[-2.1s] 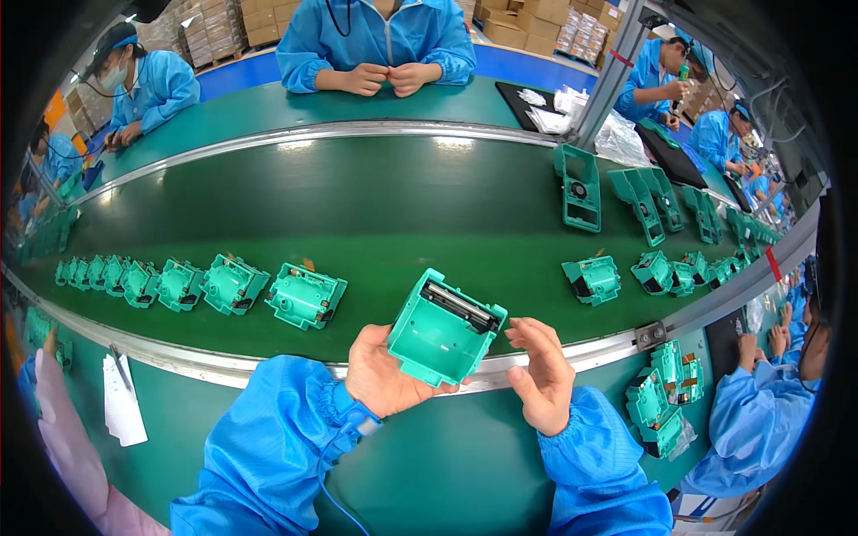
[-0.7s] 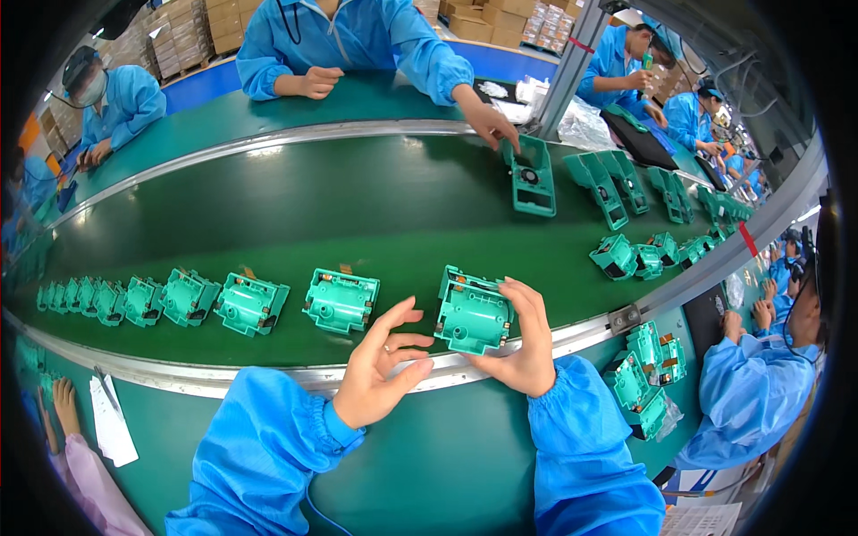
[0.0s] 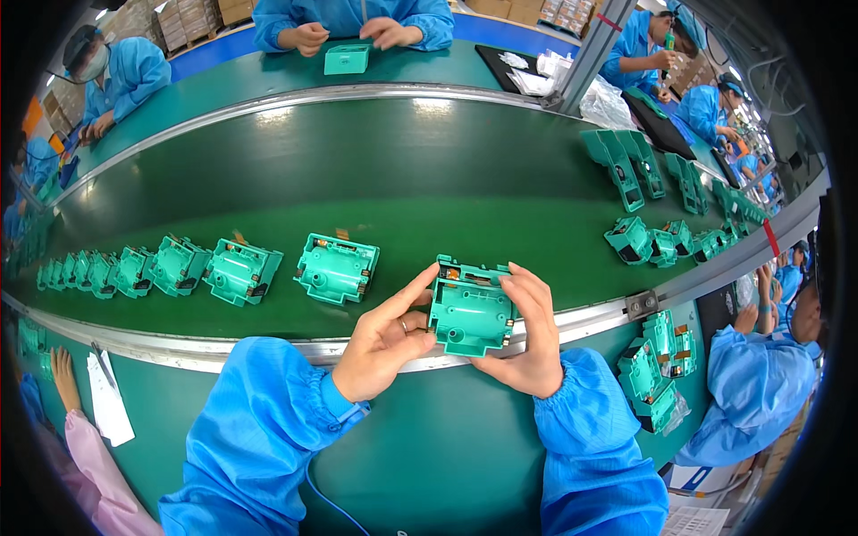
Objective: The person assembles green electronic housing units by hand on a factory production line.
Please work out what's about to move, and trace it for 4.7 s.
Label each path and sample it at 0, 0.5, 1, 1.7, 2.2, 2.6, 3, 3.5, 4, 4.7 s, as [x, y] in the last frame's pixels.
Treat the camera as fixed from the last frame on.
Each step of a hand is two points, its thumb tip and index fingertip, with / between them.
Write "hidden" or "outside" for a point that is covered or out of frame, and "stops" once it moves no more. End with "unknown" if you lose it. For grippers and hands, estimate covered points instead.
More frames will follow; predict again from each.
green electronic housing: [471, 308] [447, 308] [450, 295] [466, 301] [480, 296] [471, 302] [581, 295] [630, 289] [621, 295] [620, 296]
left hand: [432, 343]/[432, 267] [415, 338]/[416, 267] [416, 326]/[413, 258] [427, 337]/[424, 269] [435, 341]/[439, 282] [428, 340]/[441, 309] [516, 334]/[544, 312] [584, 318]/[574, 262] [573, 322]/[563, 265] [572, 325]/[565, 267]
right hand: [474, 345]/[499, 282] [455, 343]/[477, 284] [493, 309]/[486, 264] [509, 305]/[484, 276] [520, 298]/[493, 274] [501, 316]/[490, 270] [570, 317]/[571, 267] [615, 310]/[615, 261] [617, 311]/[608, 266] [611, 319]/[610, 269]

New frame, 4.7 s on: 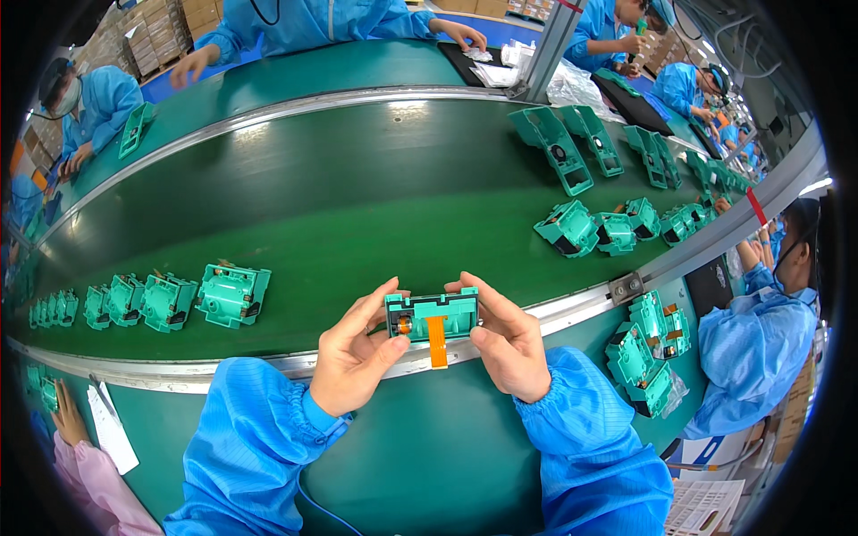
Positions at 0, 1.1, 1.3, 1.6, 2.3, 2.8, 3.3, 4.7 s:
green electronic housing: [432, 316] [431, 312] [429, 311] [433, 312] [437, 331] [438, 329] [449, 327] [451, 326]
left hand: [406, 345]/[394, 280] [406, 339]/[389, 276] [404, 339]/[387, 275] [407, 344]/[393, 278] [405, 341]/[399, 280] [430, 369]/[417, 288] [454, 373]/[424, 293] [455, 372]/[426, 293]
right hand: [471, 336]/[463, 276] [474, 334]/[467, 275] [475, 343]/[466, 274] [473, 331]/[465, 276] [467, 340]/[474, 287] [459, 346]/[474, 294] [469, 353]/[487, 299] [458, 347]/[467, 291]

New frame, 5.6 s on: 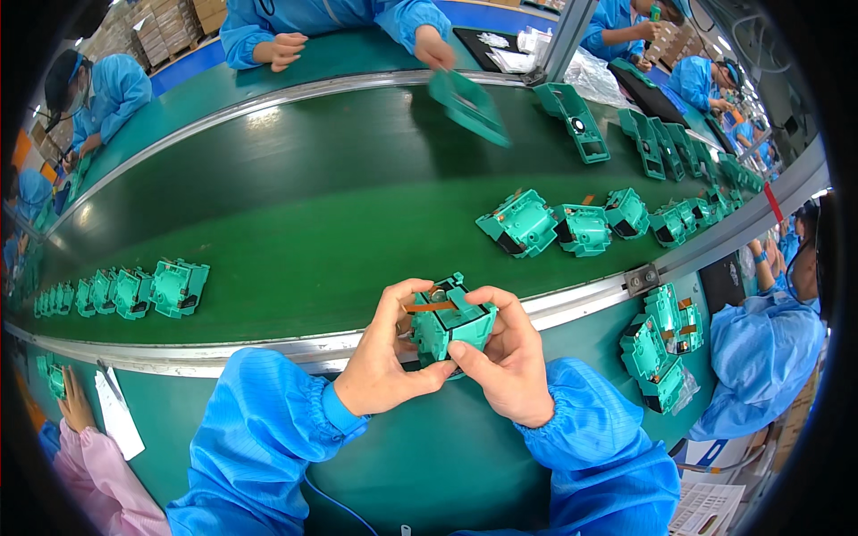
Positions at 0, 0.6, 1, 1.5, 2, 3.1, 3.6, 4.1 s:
green electronic housing: [450, 322] [450, 317] [287, 234] [273, 243] stops
green electronic housing: [517, 224] [517, 224] [517, 224] [459, 248] [449, 290] [493, 275] [499, 288] [481, 278]
left hand: [452, 371]/[430, 286] [453, 368]/[426, 283] [300, 257]/[262, 209] [410, 304]/[397, 253] [421, 320]/[415, 246] [458, 312]/[440, 243] [498, 348]/[446, 253] [437, 301]/[452, 254]
right hand: [452, 348]/[469, 294] [453, 338]/[469, 284] [494, 262]/[543, 205] [460, 290]/[496, 219] [466, 326]/[491, 260] [523, 292]/[505, 251] [506, 339]/[512, 290] [521, 335]/[539, 279]

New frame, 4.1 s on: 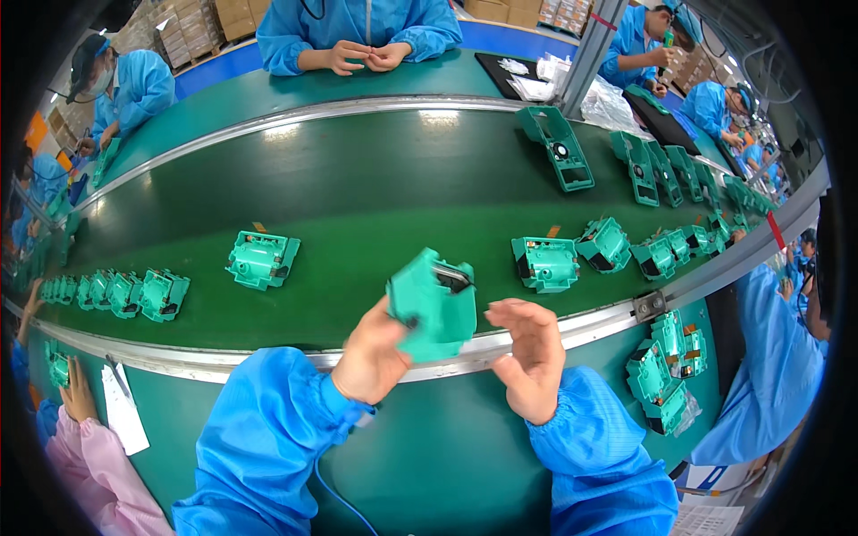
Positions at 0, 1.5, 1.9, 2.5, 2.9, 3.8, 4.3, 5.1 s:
green electronic housing: [432, 306] [326, 264] stops
green electronic housing: [546, 263] [477, 317] [473, 314] [471, 305] [481, 306] [509, 313] [524, 310] [576, 297]
left hand: [399, 322]/[426, 278] [444, 348]/[440, 267] [438, 345]/[433, 266] [434, 341]/[427, 261] [442, 341]/[437, 260] [449, 334]/[455, 270] [459, 336]/[463, 271] [513, 342]/[507, 266]
right hand: [483, 361]/[506, 308] [471, 355]/[512, 294] [491, 346]/[524, 267] [510, 320]/[501, 270] [520, 315]/[498, 277] [529, 323]/[507, 299] [536, 323]/[517, 297] [578, 288]/[543, 281]

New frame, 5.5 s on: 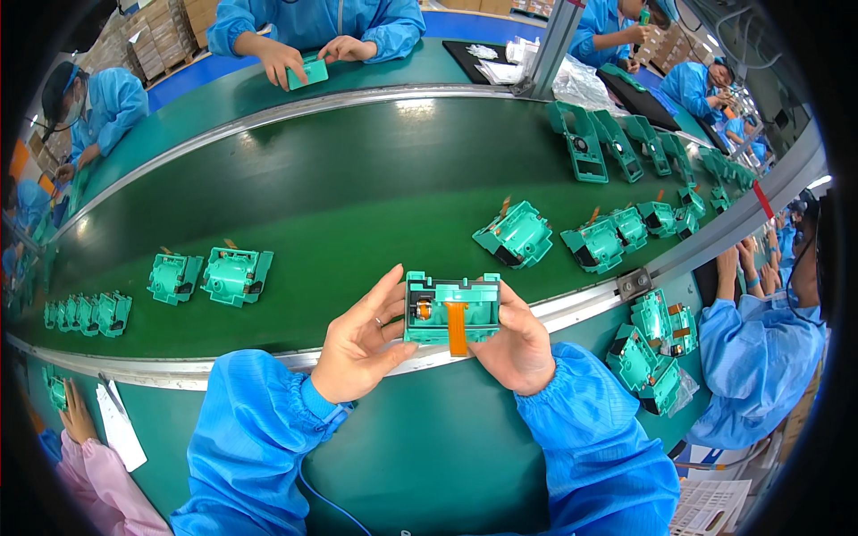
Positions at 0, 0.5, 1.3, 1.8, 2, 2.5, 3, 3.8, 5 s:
green electronic housing: [452, 308] [434, 320] [315, 264] [244, 274] stops
green electronic housing: [513, 234] [513, 234] [477, 255] [454, 274] [466, 277] [461, 293] [451, 300] [436, 298] [335, 265]
green electronic housing: [593, 245] [593, 245] [593, 245] [593, 245] [593, 245] [593, 245] [593, 245] [593, 245] [500, 258]
left hand: [414, 350]/[401, 267] [426, 358]/[406, 273] [327, 281]/[301, 233] [429, 323]/[416, 271] [445, 334]/[427, 273] [477, 359]/[413, 268] [471, 345]/[400, 263] [435, 356]/[404, 273] [357, 282]/[319, 240]
right hand: [508, 308]/[470, 277] [465, 335]/[456, 292] [471, 299]/[521, 227] [465, 311]/[491, 243] [474, 318]/[503, 248] [470, 335]/[503, 276] [471, 347]/[500, 272] [474, 335]/[488, 274] [494, 284]/[536, 230]

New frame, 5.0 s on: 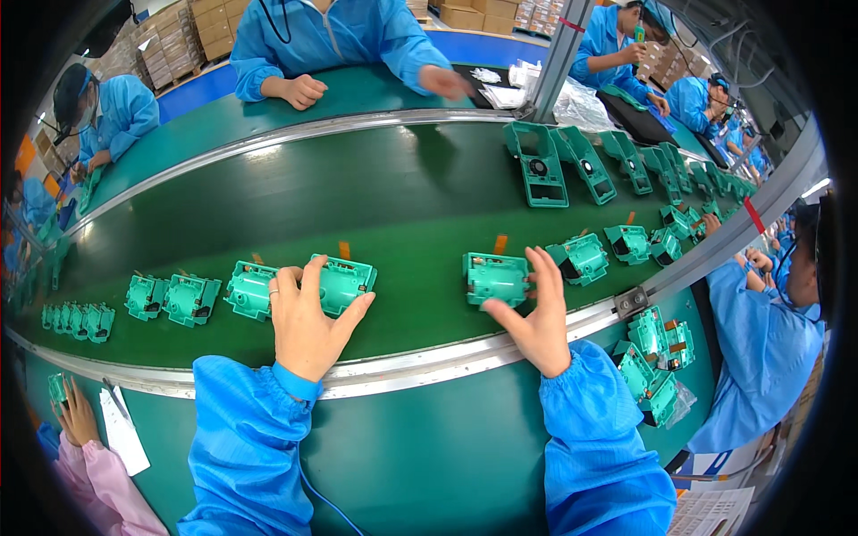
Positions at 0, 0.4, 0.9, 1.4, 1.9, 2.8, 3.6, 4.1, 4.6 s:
green electronic housing: [496, 279] [478, 295] [447, 312] [448, 308] [455, 314] [449, 316] [404, 297] [365, 289] [349, 286]
green electronic housing: [581, 257] [581, 257] [581, 257] [581, 257] [581, 257] [581, 257] [581, 257] [505, 277] [457, 301]
left hand: [360, 301]/[324, 259] [418, 341]/[400, 285] [417, 346]/[404, 278] [421, 353]/[407, 281] [420, 355]/[412, 281] [440, 361]/[410, 284] [408, 328]/[382, 268] [388, 316]/[356, 268] [424, 351]/[410, 281]
right hand: [491, 304]/[531, 252] [474, 329]/[501, 263] [460, 356]/[494, 278] [481, 326]/[480, 278] [489, 339]/[472, 294] [472, 331]/[456, 319] [574, 257]/[587, 240] [493, 313]/[525, 253] [460, 355]/[488, 290]

